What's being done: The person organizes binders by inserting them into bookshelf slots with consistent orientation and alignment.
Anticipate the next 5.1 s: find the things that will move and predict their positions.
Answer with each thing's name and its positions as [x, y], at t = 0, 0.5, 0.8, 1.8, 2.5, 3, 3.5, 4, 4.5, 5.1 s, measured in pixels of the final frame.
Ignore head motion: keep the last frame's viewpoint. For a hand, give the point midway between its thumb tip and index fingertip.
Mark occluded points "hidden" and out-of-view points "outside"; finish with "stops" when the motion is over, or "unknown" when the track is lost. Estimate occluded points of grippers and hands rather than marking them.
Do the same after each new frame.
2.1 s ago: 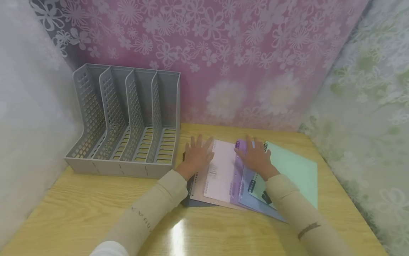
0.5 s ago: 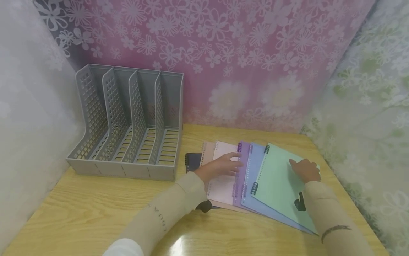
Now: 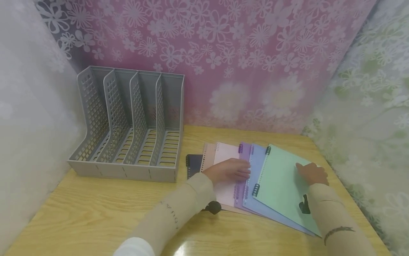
mint green spiral notebook: [288, 186] [288, 186] [288, 185] [288, 183] [287, 181] [282, 174] [271, 166] [258, 163] [246, 161] [232, 160]
left hand: [253, 166] [255, 170] [256, 169] [261, 172] [261, 178] unknown
right hand: [308, 165] [309, 165] [310, 164] [314, 166] [316, 166] [311, 160] [296, 151] [282, 146] [272, 142] [259, 136]

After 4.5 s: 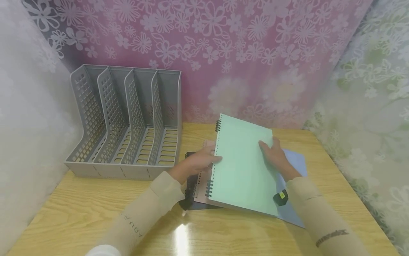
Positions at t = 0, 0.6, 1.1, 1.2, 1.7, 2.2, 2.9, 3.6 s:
mint green spiral notebook: [243, 162] [228, 159] [212, 154] [209, 154] [196, 153] [182, 151] [141, 127] [100, 97]
left hand: [228, 152] [210, 150] [191, 149] [188, 149] [172, 148] [158, 149] [123, 136] [93, 125]
right hand: [272, 138] [259, 132] [247, 133] [245, 133] [235, 133] [220, 136] [204, 141] [186, 149]

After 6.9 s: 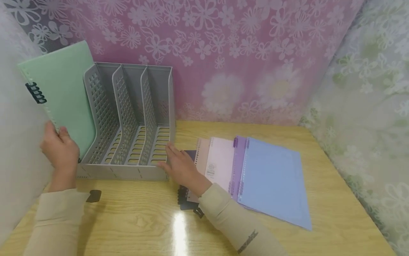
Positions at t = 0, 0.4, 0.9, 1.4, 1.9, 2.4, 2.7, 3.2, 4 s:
mint green spiral notebook: [64, 100] [69, 104] [72, 107] stops
left hand: [66, 125] [72, 129] [77, 134] [81, 136] [82, 132] [72, 128] [77, 127] [122, 126] [203, 148]

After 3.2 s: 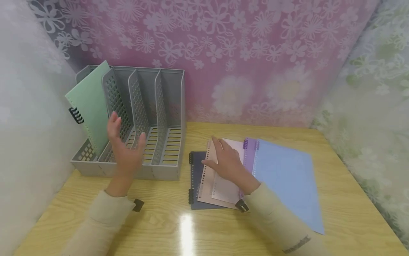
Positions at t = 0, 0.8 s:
left hand: [138, 126] [214, 149]
right hand: [212, 148] [248, 152]

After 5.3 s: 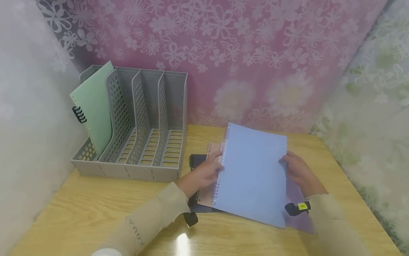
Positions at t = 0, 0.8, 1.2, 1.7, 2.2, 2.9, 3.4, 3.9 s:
light blue spiral notebook: [253, 173] [233, 166] [223, 164] [208, 165] [196, 163] [162, 132] [120, 103] [95, 87]
left hand: [230, 162] [205, 156] [195, 155] [186, 160] [175, 162] [140, 138] [106, 124] [85, 118]
right hand: [282, 155] [265, 146] [256, 145] [242, 143] [231, 142] [217, 145] [195, 149] [183, 155]

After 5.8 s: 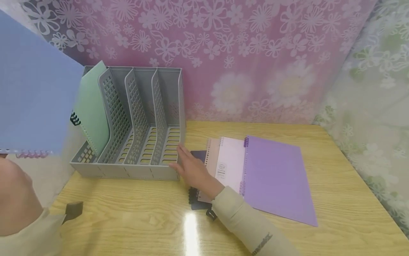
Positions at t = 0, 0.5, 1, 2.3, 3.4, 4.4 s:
light blue spiral notebook: hidden hidden [27, 99] [69, 100] [86, 109] [72, 111]

